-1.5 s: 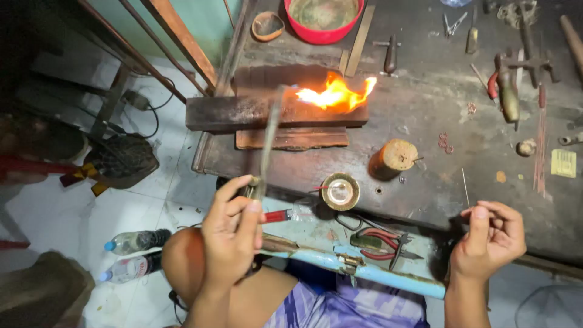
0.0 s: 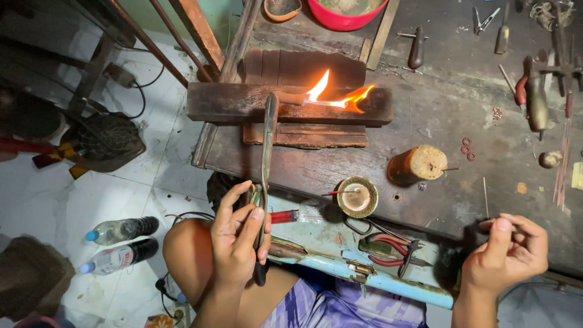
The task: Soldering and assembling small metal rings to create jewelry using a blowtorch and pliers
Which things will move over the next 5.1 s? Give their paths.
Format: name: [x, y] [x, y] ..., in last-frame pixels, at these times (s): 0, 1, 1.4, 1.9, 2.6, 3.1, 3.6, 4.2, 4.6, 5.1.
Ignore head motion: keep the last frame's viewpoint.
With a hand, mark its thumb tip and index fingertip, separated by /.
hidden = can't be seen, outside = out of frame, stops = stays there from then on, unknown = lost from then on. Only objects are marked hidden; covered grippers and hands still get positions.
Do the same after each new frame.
metal blowtorch with hose: [264, 182] [273, 181] [273, 181] [265, 180] [269, 179] [269, 181] [275, 181] [339, 195] [352, 205] [362, 201]
left hand: [256, 212]/[251, 184] [265, 208]/[261, 180] [266, 207]/[261, 180] [258, 207]/[252, 179] [261, 207]/[255, 179] [261, 207]/[255, 181] [267, 205]/[261, 179] [318, 236]/[325, 220] [336, 242]/[354, 227] [345, 235]/[364, 221]

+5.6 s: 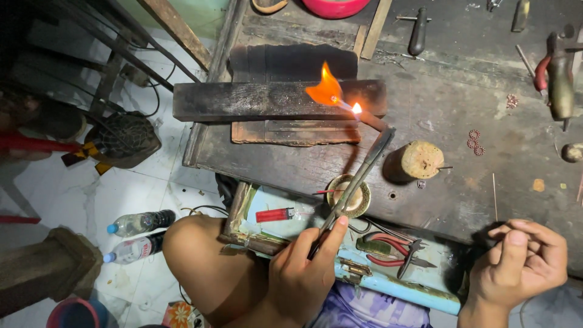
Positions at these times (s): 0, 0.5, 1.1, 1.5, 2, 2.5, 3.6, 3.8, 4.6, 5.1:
metal blowtorch with hose: [344, 200] [350, 201] [351, 201] [344, 198] [336, 193] [301, 188] [286, 183] [286, 183] [48, 89] [171, 63]
light blue drawer: [346, 246] [346, 246] [346, 246] [346, 246] [346, 246] [346, 246] [346, 246] [346, 246] [365, 249] [359, 250]
left hand: [322, 232]/[344, 222] [326, 239]/[349, 227] [325, 237]/[349, 226] [323, 227]/[344, 219] [326, 225]/[339, 213] [297, 220]/[295, 194] [279, 209]/[273, 183] [280, 208]/[274, 183] [57, 110]/[48, 86] [177, 69]/[180, 59]
right hand: [518, 230]/[520, 228] [518, 230]/[520, 227] [519, 230]/[522, 228] [519, 231]/[522, 228] [519, 230]/[522, 227] [518, 229]/[521, 227] [513, 224]/[516, 223] [513, 224]/[515, 223] [423, 292]/[432, 285] [364, 308]/[377, 280]

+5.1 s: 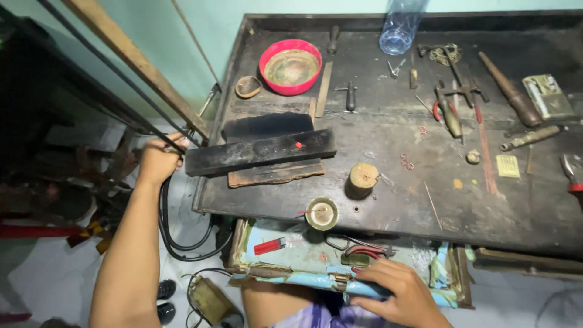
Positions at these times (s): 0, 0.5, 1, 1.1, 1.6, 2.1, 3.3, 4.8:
small soldered ring piece: [298, 145] [298, 145] [298, 145] [298, 145] [298, 145] [300, 145] [371, 172] [366, 174]
light blue drawer: [342, 260] [347, 267] [346, 280] stops
metal tweezers: hidden hidden hidden [270, 252] [274, 194] [278, 142] [338, 164] [336, 171]
left hand: [187, 142]/[188, 136] [198, 160]/[200, 164] [227, 214]/[222, 211] [293, 240]/[299, 237] [316, 216]/[321, 211] [260, 145]/[275, 137] [332, 164]/[335, 173] [327, 172]/[332, 184]
right hand: [351, 303]/[357, 277] [356, 307]/[358, 294] [349, 281]/[349, 274] [348, 275]/[348, 271] [338, 286]/[336, 280] [376, 223]/[379, 221] [399, 223]/[403, 219] [407, 227]/[408, 223]

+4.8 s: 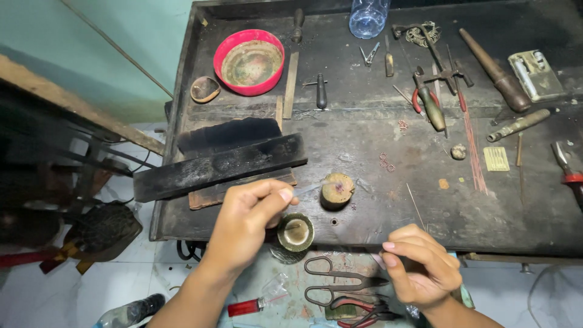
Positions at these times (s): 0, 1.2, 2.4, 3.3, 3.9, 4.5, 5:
small soldered ring piece: [339, 185] [306, 161] hidden hidden [391, 202] [394, 206] [385, 219]
metal tweezers: [301, 191] [302, 188] [263, 268] hidden hidden [357, 298] [357, 298]
iron loop-handled snips: [341, 282] [341, 282] [341, 282] [342, 291] [359, 287] [339, 294] [351, 274]
left hand: [290, 194]/[297, 206] [297, 202]/[288, 222] [262, 268]/[262, 274] [315, 296]/[317, 287] [330, 289]/[333, 291] [341, 299]/[339, 283] [343, 290]/[339, 294]
right hand: [386, 250]/[388, 245] [384, 249]/[385, 240] [306, 282]/[301, 261] [351, 218]/[354, 213] [396, 212]/[401, 209] [406, 221]/[405, 212] [392, 233]/[397, 231]

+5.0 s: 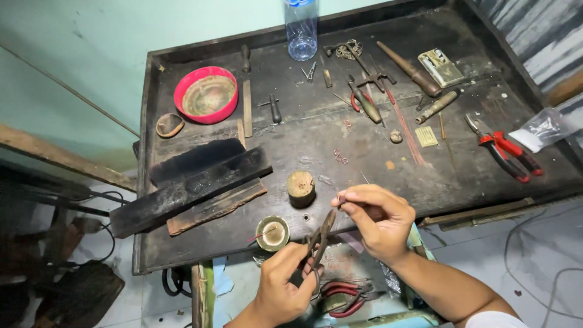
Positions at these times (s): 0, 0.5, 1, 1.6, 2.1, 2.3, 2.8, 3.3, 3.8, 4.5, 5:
small soldered ring piece: [342, 198] [339, 203] [338, 205] [340, 207] [340, 207] [340, 207] [342, 204] [344, 198] [338, 203] [342, 212] [341, 212]
left hand: [317, 264]/[314, 268] [315, 263]/[315, 257] [309, 260]/[306, 267] [307, 261]/[306, 264] [304, 259]/[306, 261] [305, 259]/[304, 264] [307, 260]/[315, 255] [314, 264]/[309, 269] [306, 262]/[305, 265] stops
right hand: [343, 202]/[346, 199] [340, 207]/[344, 203] [339, 208]/[342, 203] [344, 212]/[348, 210] [345, 214]/[350, 213] [345, 214]/[349, 213] [346, 209]/[352, 209] [346, 202]/[351, 196] [341, 203]/[344, 203] [349, 207]/[349, 218] [353, 209]/[350, 216]

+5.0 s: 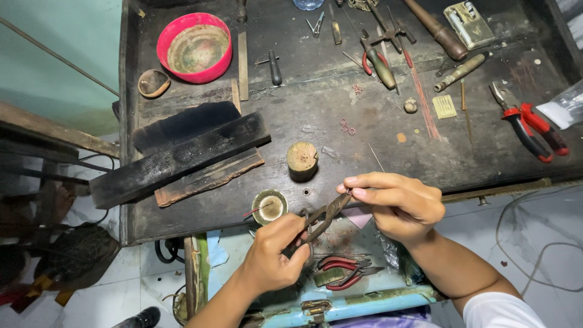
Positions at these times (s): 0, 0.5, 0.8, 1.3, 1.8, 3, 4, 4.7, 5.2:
iron loop-handled snips: [320, 220] [324, 223] [330, 243] [312, 233] [308, 226] [319, 220] [320, 221] [320, 220] [324, 224]
left hand: [303, 241]/[305, 240] [308, 245]/[311, 248] [310, 262]/[313, 259] [310, 253]/[294, 259] [309, 248]/[299, 248] [305, 246]/[296, 252] [306, 248]/[301, 251] [311, 244]/[295, 257] [317, 247]/[302, 259]
right hand: [363, 188]/[359, 196] [365, 185]/[362, 193] [363, 193]/[358, 186] [357, 198]/[361, 178] [363, 196]/[366, 180] [355, 187]/[359, 183] [352, 186]/[353, 184] [354, 187]/[356, 183] [362, 189]/[368, 189]

